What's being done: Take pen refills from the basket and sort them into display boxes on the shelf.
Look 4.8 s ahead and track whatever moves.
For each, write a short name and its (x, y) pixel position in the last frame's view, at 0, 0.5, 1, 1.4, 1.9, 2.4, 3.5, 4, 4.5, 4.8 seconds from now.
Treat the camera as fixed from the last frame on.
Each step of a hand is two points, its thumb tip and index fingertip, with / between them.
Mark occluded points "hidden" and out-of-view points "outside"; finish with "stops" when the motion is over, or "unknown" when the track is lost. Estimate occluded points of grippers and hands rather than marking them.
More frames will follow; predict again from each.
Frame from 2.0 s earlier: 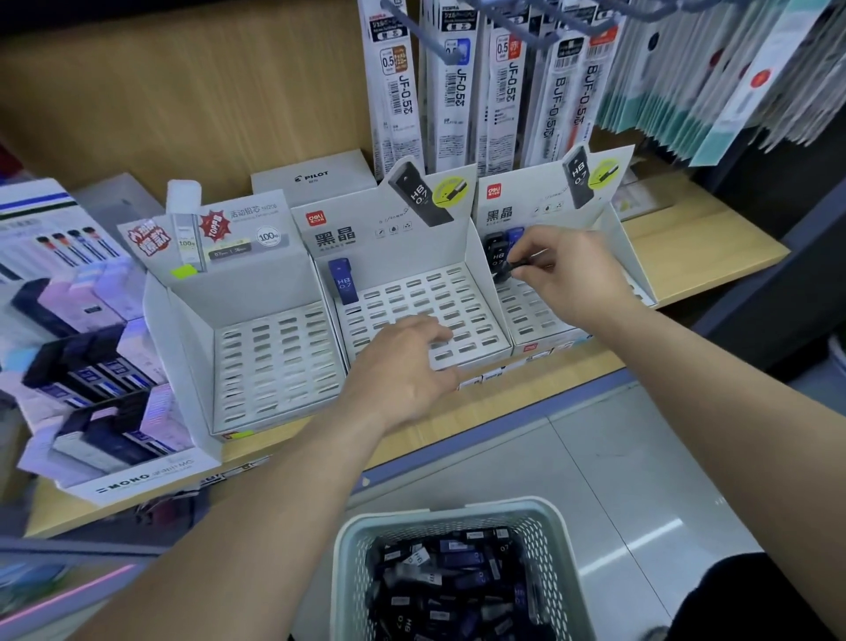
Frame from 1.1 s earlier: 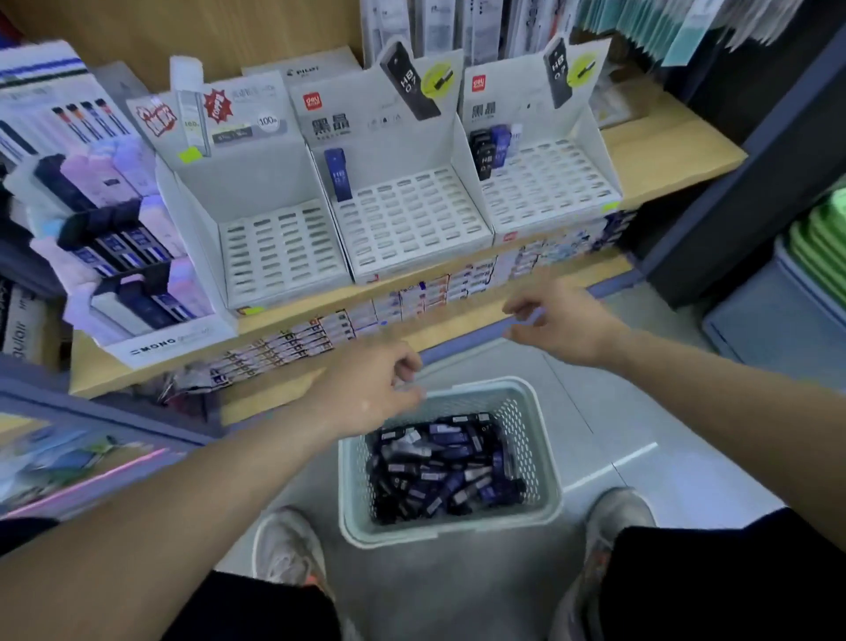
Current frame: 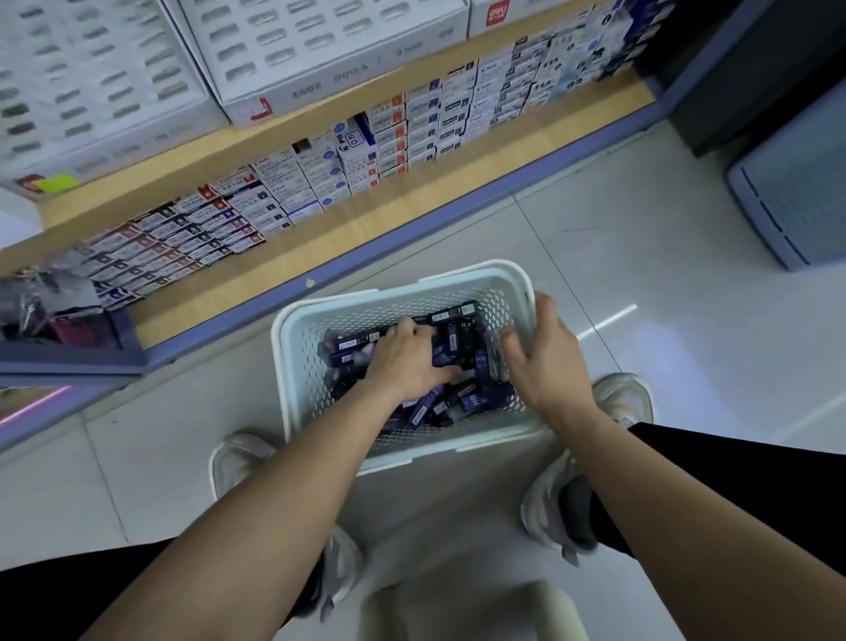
handful of lead refill cases: hidden hidden (448, 363) (425, 348) (372, 281) (319, 247) outside outside outside outside
grey lead refill case: hidden hidden hidden (446, 362) (431, 287) (414, 272) outside outside outside outside
black lead refill case: hidden hidden hidden hidden hidden (387, 172) outside outside outside outside
blue lead refill case: hidden hidden hidden (425, 337) (361, 250) (297, 187) outside outside outside outside
left hand: (467, 369)/(430, 326) (478, 382)/(446, 338) (468, 388)/(450, 351) (441, 373)/(425, 352) (434, 332)/(405, 287) (408, 264)/(391, 255) outside outside outside outside
right hand: (505, 325)/(520, 300) (507, 327)/(524, 314) (507, 328)/(527, 317) (502, 335)/(529, 309) (433, 258)/(432, 245) (405, 188)/(423, 138) outside outside outside outside

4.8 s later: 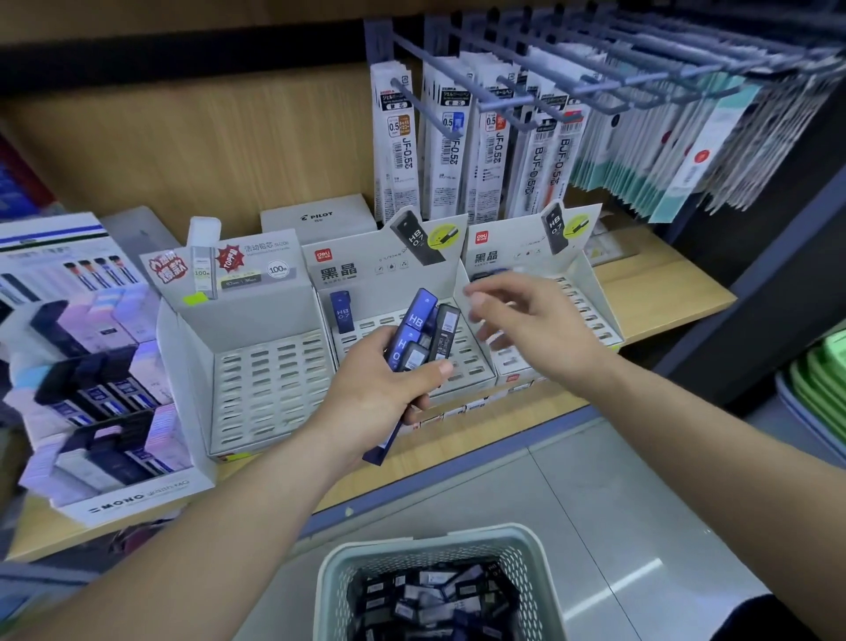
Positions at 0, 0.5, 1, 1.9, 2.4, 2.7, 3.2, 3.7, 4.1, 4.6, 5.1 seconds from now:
handful of lead refill cases: (418, 340) (412, 347) (406, 346) (392, 347) (395, 344) (406, 346) (388, 353) (417, 343) (364, 355) (288, 368) (272, 371)
black lead refill case: (444, 332) (448, 349) (521, 300) (496, 310) hidden hidden hidden hidden hidden (481, 310) (481, 310)
blue lead refill case: hidden (434, 323) (423, 325) (413, 327) (416, 324) (430, 326) (459, 314) (459, 332) (440, 316) (370, 303) (349, 316)
blue lead refill case: (412, 325) (411, 328) (404, 331) (393, 329) (396, 326) (410, 324) (393, 331) (422, 320) (368, 332) (291, 344) (275, 347)
left hand: (452, 362)/(433, 349) (452, 373)/(433, 346) (438, 367)/(420, 346) (426, 363)/(412, 347) (427, 361)/(416, 348) (442, 366)/(431, 344) (426, 362)/(416, 347) (453, 356)/(442, 341) (400, 366)/(389, 349) (323, 377)/(314, 364) (305, 380)/(297, 368)
right hand: (474, 299)/(464, 297) (455, 327)/(456, 314) (535, 286)/(537, 273) (511, 303)/(499, 298) (473, 293)/(467, 282) (442, 317)/(438, 306) (481, 285)/(480, 276) (463, 299)/(463, 303) (447, 293)/(450, 271) (385, 291)/(377, 281) (364, 302)/(355, 292)

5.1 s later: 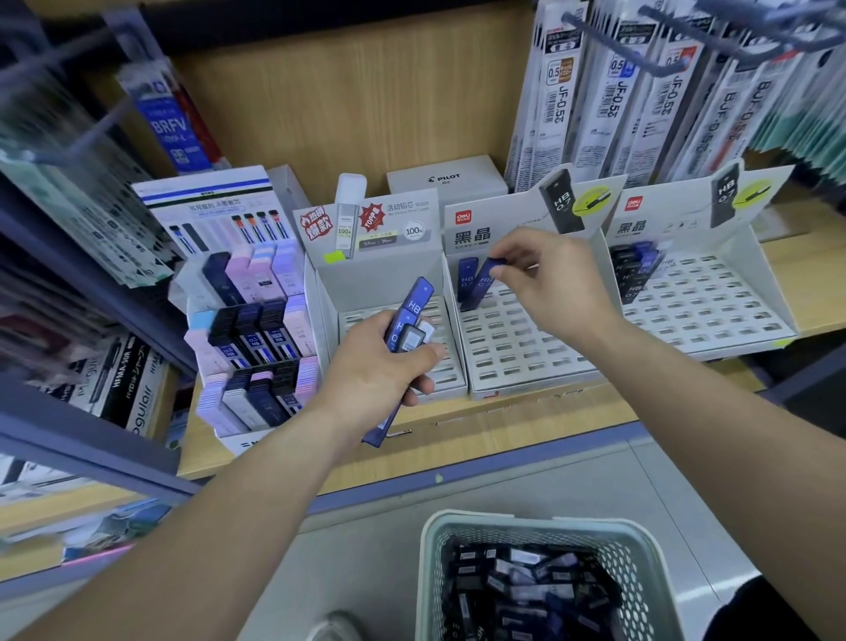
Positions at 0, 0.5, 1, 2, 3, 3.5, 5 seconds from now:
handful of lead refill cases: (407, 333) (411, 333) (428, 346) (416, 344) (427, 353) (517, 336) (539, 319)
blue lead refill case: (411, 309) (415, 309) (494, 270) (472, 298) stops
blue lead refill case: hidden hidden (421, 331) (409, 329) (513, 264) (630, 263) hidden
grey lead refill case: hidden hidden (448, 338) (436, 337) (446, 343) (535, 325) (566, 311)
black lead refill case: hidden hidden hidden hidden hidden (519, 333) (539, 313)
left hand: (440, 345)/(430, 333) (445, 344)/(434, 330) (465, 353)/(454, 334) (451, 356)/(438, 351) (459, 365)/(454, 349) (551, 348)/(541, 328) (571, 318)/(578, 316)
right hand: (496, 269)/(489, 259) (479, 266)/(468, 251) (518, 246)/(531, 231) (486, 285)/(470, 276) (537, 239)/(531, 231) (654, 238)/(640, 232) (594, 285)/(586, 290)

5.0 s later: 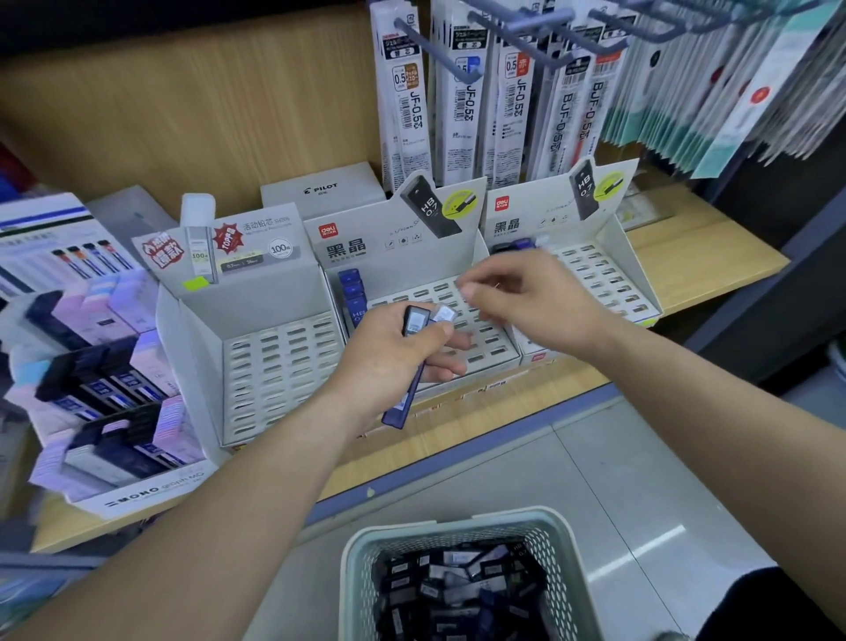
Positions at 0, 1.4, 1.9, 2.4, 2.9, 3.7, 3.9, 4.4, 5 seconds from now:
handful of lead refill cases: (416, 328) (386, 346) (337, 360) (305, 360) (318, 348) hidden hidden hidden hidden
grey lead refill case: (442, 317) (466, 305) (404, 285) (378, 284) stops
black lead refill case: (415, 321) (391, 337) (371, 339) (350, 341) (328, 344) (379, 319) (386, 325) (415, 313) (532, 290)
blue lead refill case: hidden hidden hidden hidden hidden (324, 381) (331, 382) (361, 369) (435, 351)
left hand: (445, 323)/(453, 320) (421, 333)/(429, 337) (360, 357)/(368, 342) (336, 358)/(336, 343) (357, 356)/(342, 330) (370, 335)/(374, 331) (380, 336)/(379, 331) (408, 348)/(402, 332) (449, 340)/(458, 323)
right hand: (466, 288)/(460, 294) (478, 277)/(480, 256) (430, 269)/(426, 258) (385, 262)/(368, 258) (355, 321)/(348, 326) (407, 294)/(397, 298) (397, 306)/(407, 303) (425, 304)/(420, 279) (552, 278)/(552, 272)

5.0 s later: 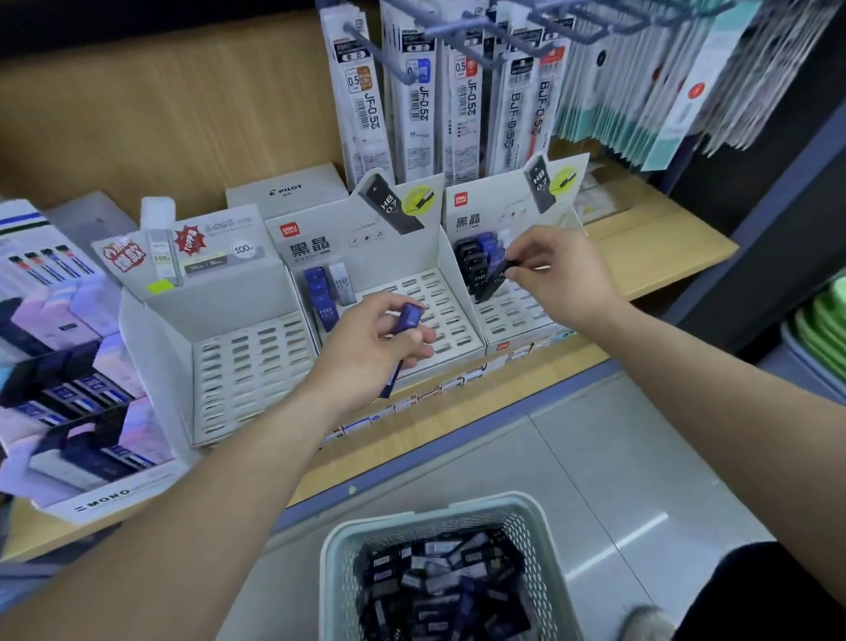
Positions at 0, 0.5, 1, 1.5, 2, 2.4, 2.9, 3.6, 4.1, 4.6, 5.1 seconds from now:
blue lead refill case: (402, 344) (397, 332) (388, 330) (356, 320) (350, 309) (338, 316) (332, 318) stops
handful of lead refill cases: hidden hidden hidden hidden hidden hidden hidden hidden hidden (468, 602) (455, 584)
left hand: (413, 332)/(421, 315) (406, 326)/(410, 313) (376, 324)/(387, 323) (345, 347)/(332, 330) (316, 386)/(308, 356) (315, 392)/(311, 365) (324, 412)/(324, 394) (472, 622)/(448, 549) outside/(466, 586) (481, 633)/(469, 587) (473, 615)/(450, 558)
right hand: (511, 269)/(509, 263) (492, 274)/(480, 266) (406, 292)/(398, 287) (359, 296)/(356, 268) (359, 291)/(344, 281) (332, 302)/(315, 296) (385, 358)/(382, 343) (528, 571)/(545, 530) (527, 566)/(542, 529) (530, 567)/(543, 536) (530, 567)/(543, 539)

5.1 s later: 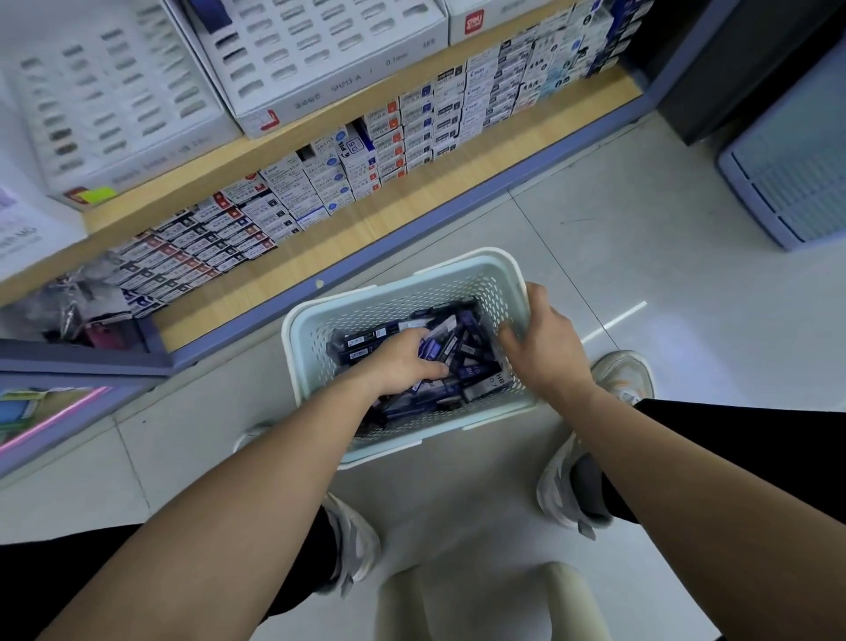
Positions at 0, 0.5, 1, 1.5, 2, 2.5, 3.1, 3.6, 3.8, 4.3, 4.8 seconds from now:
handful of lead refill cases: (431, 349) (385, 340) (279, 258) (322, 200) (351, 190) (250, 20) outside outside outside outside outside
black lead refill case: (451, 346) (409, 314) (411, 205) (433, 185) (446, 124) outside outside outside outside outside hidden
black lead refill case: hidden hidden (287, 412) (327, 343) (342, 335) (276, 217) (254, 179) (236, 164) (223, 134) (254, 28) outside
left hand: (449, 369)/(426, 330) (423, 352)/(420, 337) (361, 260)/(350, 234) (396, 198)/(375, 155) (416, 197)/(396, 150) (334, 24)/outside outside outside outside outside (263, 5)/outside
right hand: (505, 321)/(520, 294) (443, 284)/(438, 277) (395, 147)/(406, 141) (413, 195)/(431, 198) (457, 149)/(459, 81) outside outside outside outside (257, 42)/(248, 9) outside

